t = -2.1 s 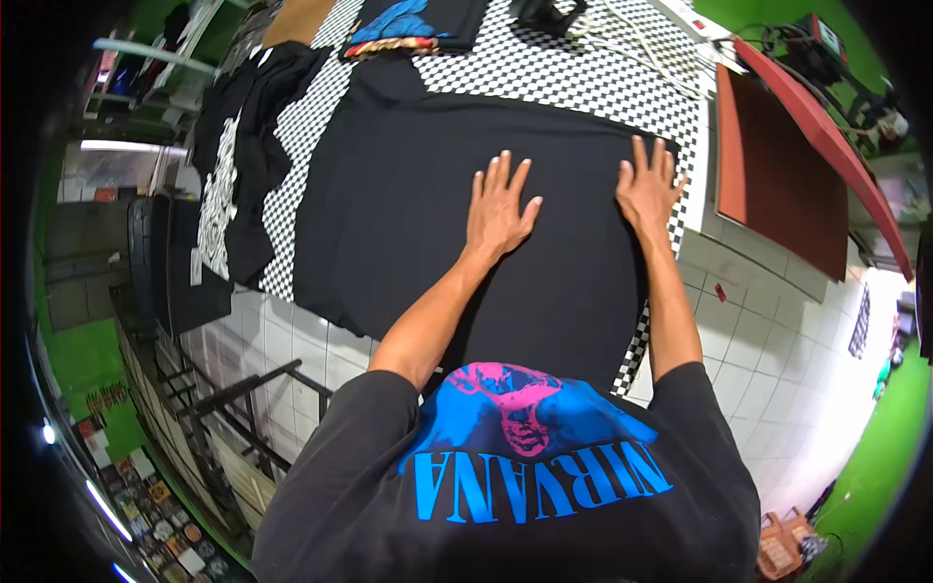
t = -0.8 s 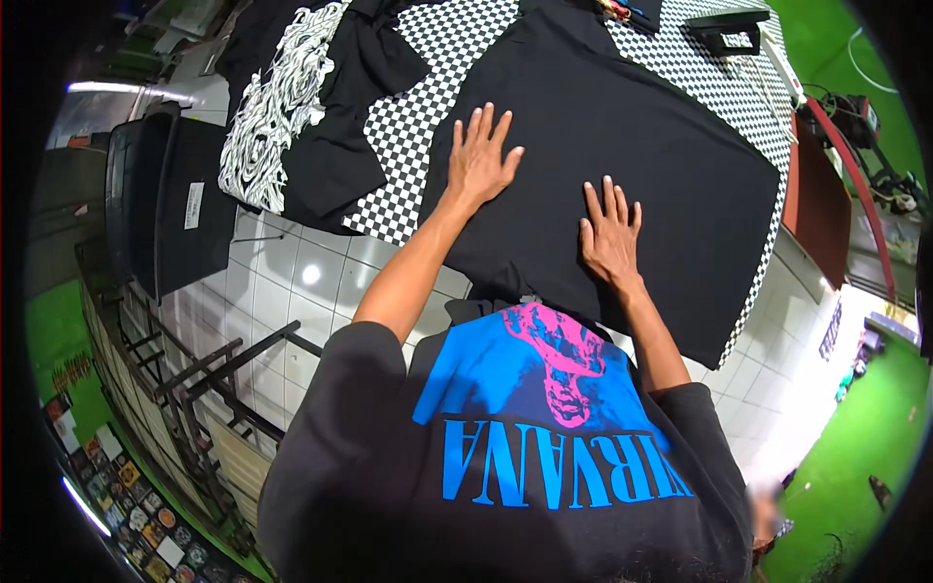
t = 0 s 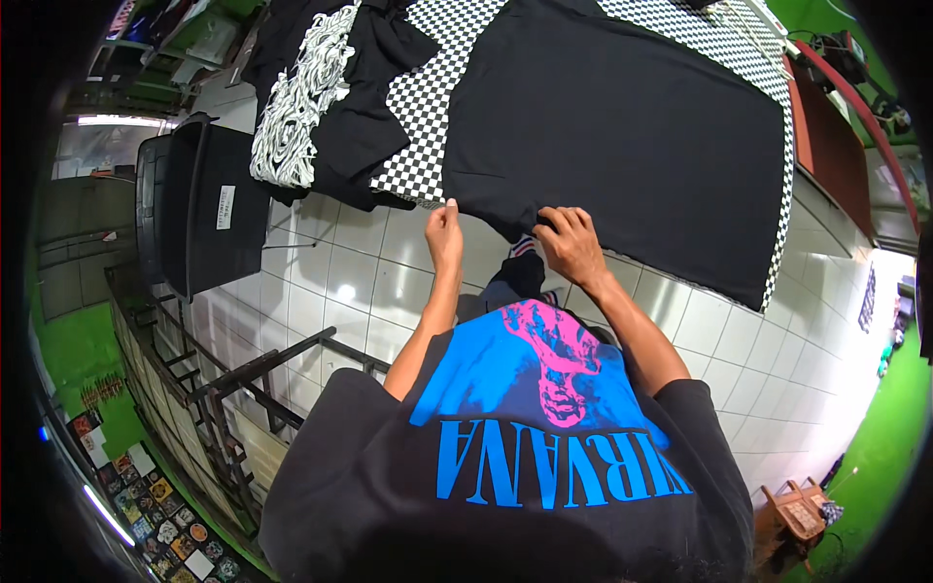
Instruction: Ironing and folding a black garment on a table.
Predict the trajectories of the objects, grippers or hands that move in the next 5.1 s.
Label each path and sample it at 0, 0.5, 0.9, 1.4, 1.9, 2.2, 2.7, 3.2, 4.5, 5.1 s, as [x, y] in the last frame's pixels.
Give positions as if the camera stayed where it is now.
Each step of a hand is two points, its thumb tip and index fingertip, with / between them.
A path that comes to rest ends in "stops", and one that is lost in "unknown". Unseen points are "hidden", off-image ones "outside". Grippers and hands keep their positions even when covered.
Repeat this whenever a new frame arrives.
black clothes iron with white cord: outside outside outside outside outside outside outside outside [668, 117] [526, 123]
left hand: [451, 201]/[454, 214] [463, 184]/[448, 184] [514, 161]/[495, 126] [525, 129]/[506, 94] [627, 99]/[617, 65] [625, 101]/[615, 68] [668, 88]/[660, 58] [685, 79]/[675, 50] [525, 168]/[504, 139] [486, 167]/[459, 136]
right hand: [544, 238]/[539, 230] [552, 244]/[545, 224] [567, 216]/[573, 179] [582, 182]/[590, 147] [643, 119]/[650, 89] [679, 111]/[681, 84] [697, 102]/[696, 77] [713, 86]/[724, 65] [694, 132]/[692, 110] [529, 114]/[531, 96]

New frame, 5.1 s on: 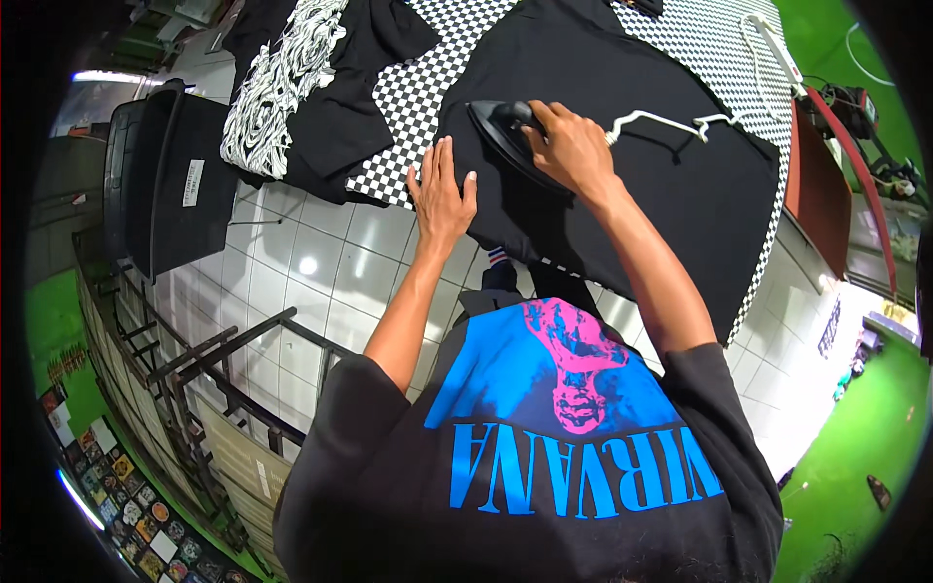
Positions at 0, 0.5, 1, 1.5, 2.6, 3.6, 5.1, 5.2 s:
black clothes iron with white cord: [522, 141] [510, 155] [572, 185] [603, 240] [697, 281] [708, 259] [578, 124] [583, 110]
left hand: [471, 176]/[446, 140] [453, 180]/[427, 140] [450, 188]/[430, 141] [449, 188]/[430, 141] [600, 250]/[598, 221] [611, 266]/[608, 231] unknown
right hand: [526, 130]/[532, 110] [528, 151]/[530, 130] [601, 178]/[599, 151] [632, 250]/[627, 223] [714, 290]/[713, 265] [721, 250]/[726, 231] [591, 115]/[596, 91] [595, 98]/[600, 76]

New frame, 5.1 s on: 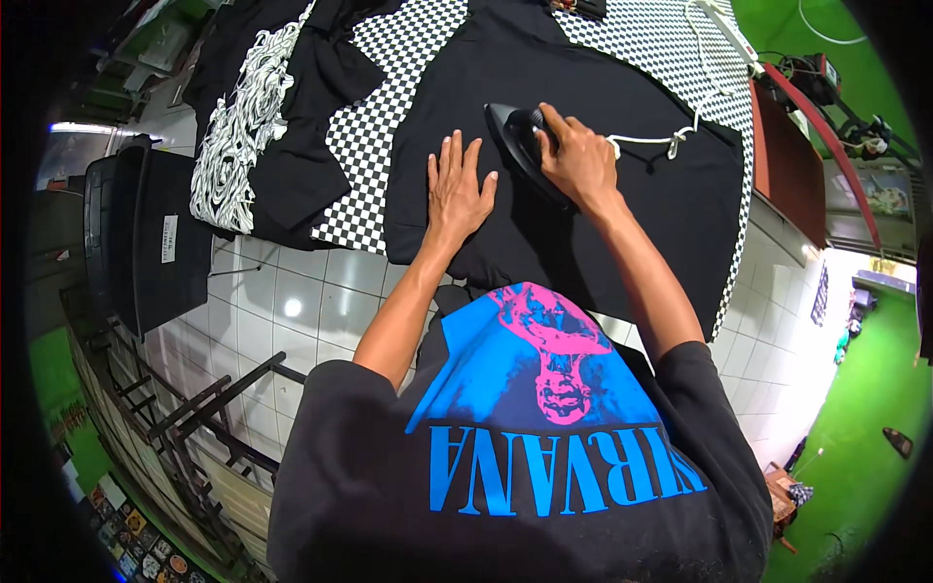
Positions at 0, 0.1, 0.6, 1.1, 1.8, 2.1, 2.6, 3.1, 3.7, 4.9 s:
black clothes iron with white cord: [529, 146] [533, 130] [512, 83] [639, 112] [722, 164] [730, 169] [711, 198] [739, 146] [687, 138] [741, 135]
right hand: [542, 134]/[545, 109] [544, 117]/[547, 93] [519, 71]/[524, 52] [652, 110]/[663, 94] [721, 153]/[728, 139] [727, 170]/[732, 151] [709, 211]/[715, 184] [739, 150]/[743, 129] [689, 150]/[686, 123] [749, 137]/[747, 119]

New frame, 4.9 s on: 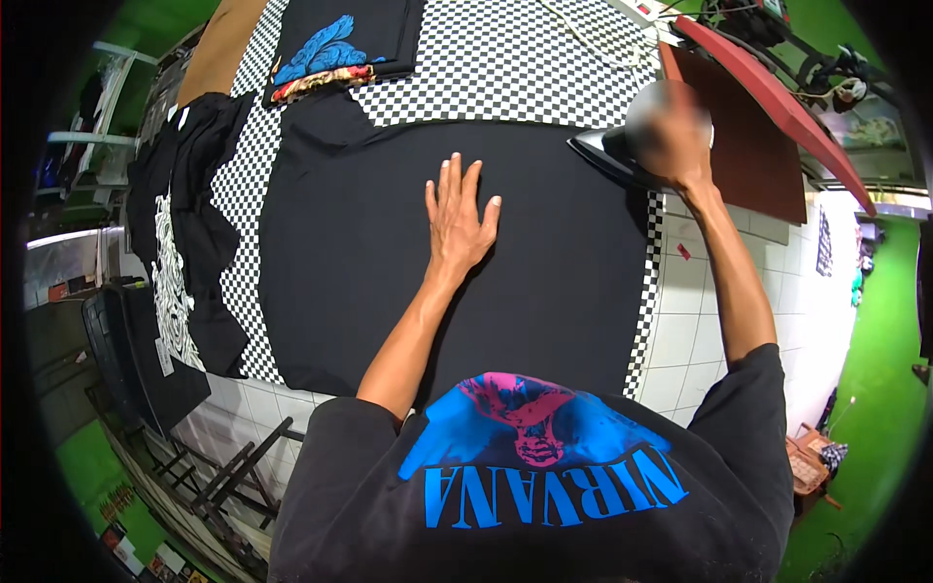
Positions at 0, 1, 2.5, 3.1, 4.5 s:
black T-shirt with small yellow label: [452, 255] [452, 255] [440, 264] [438, 215] [433, 234]
black clothes iron with white cord: [620, 153] [519, 44] [530, 46] stops
left hand: [493, 199]/[471, 163] [533, 197]/[522, 160] [310, 387]/[309, 374] [245, 218]/[243, 210] [271, 313]/[273, 325]
right hand: [650, 139]/[643, 114] [550, 62]/[560, 47] [629, 367]/[636, 361] [670, 260]/[669, 250] [662, 311]/[661, 311]

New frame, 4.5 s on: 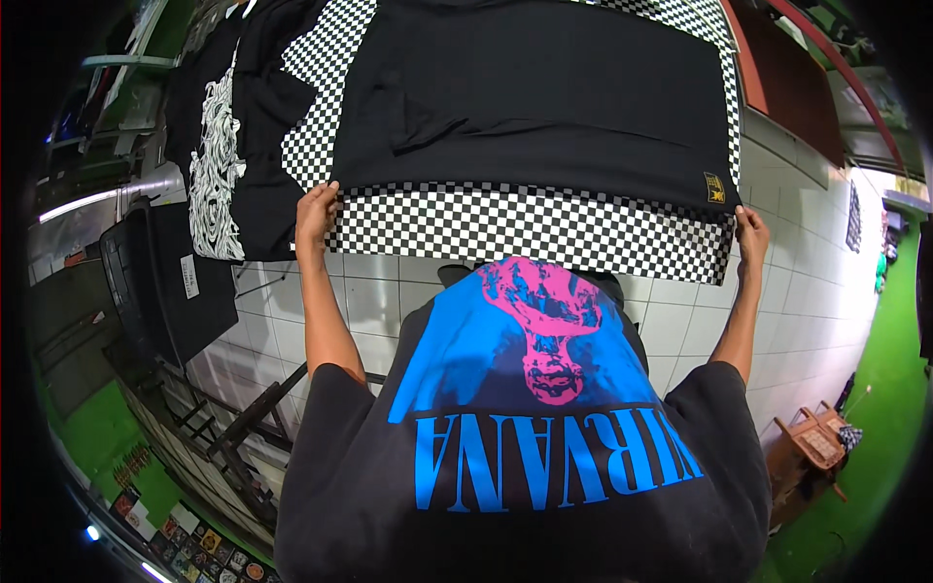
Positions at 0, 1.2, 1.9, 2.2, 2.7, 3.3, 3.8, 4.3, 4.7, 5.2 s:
left hand: [336, 180]/[336, 194] [483, 203]/[463, 163] [503, 196]/[476, 160] unknown
right hand: [734, 207]/[731, 211] [681, 220]/[690, 190] [648, 170]/[657, 137] [477, 154]/[463, 121] [459, 84]/[470, 72] [469, 83]/[477, 74] [479, 84]/[486, 57] [465, 161]/[458, 122] [458, 120]/[456, 84] [463, 121]/[462, 82]

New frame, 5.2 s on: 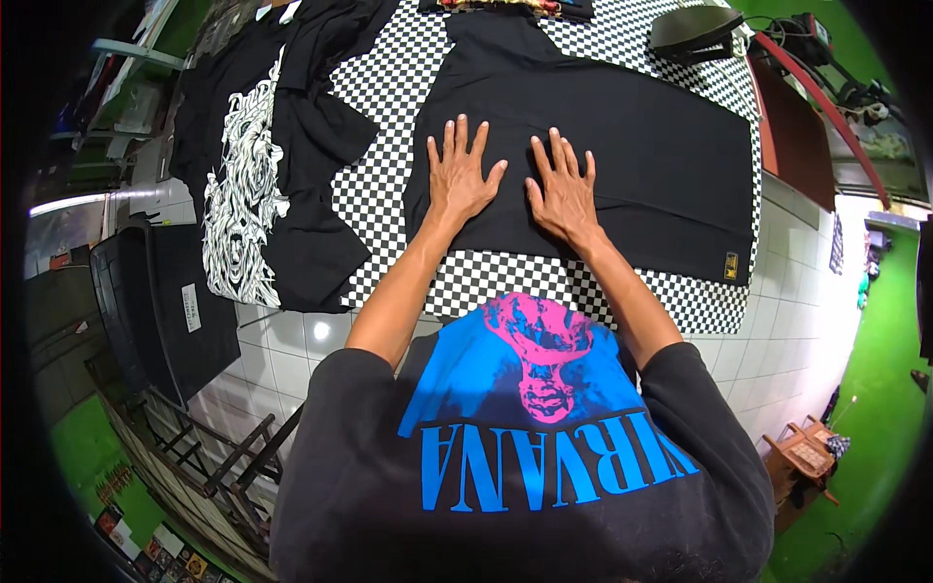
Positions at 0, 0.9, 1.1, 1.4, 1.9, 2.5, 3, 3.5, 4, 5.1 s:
black clothes iron with white cord: [695, 34] [695, 34] [695, 34] [695, 34] [690, 33] [672, 119] [521, 204] [498, 172] [499, 150] [499, 164]
left hand: [501, 162]/[482, 122] [538, 244]/[521, 198] [553, 234]/[535, 191] [661, 156]/[649, 116] [676, 125]/[662, 91] [524, 252]/[507, 230] [472, 237]/[441, 212] unknown
right hand: [533, 182]/[536, 142] [653, 264]/[647, 230] [667, 249]/[661, 221] [685, 145]/[685, 125] [681, 48]/[682, 42] [677, 93]/[673, 66] [532, 178]/[513, 152] [521, 143]/[510, 115] [535, 132]/[525, 102] [535, 170]/[517, 137]

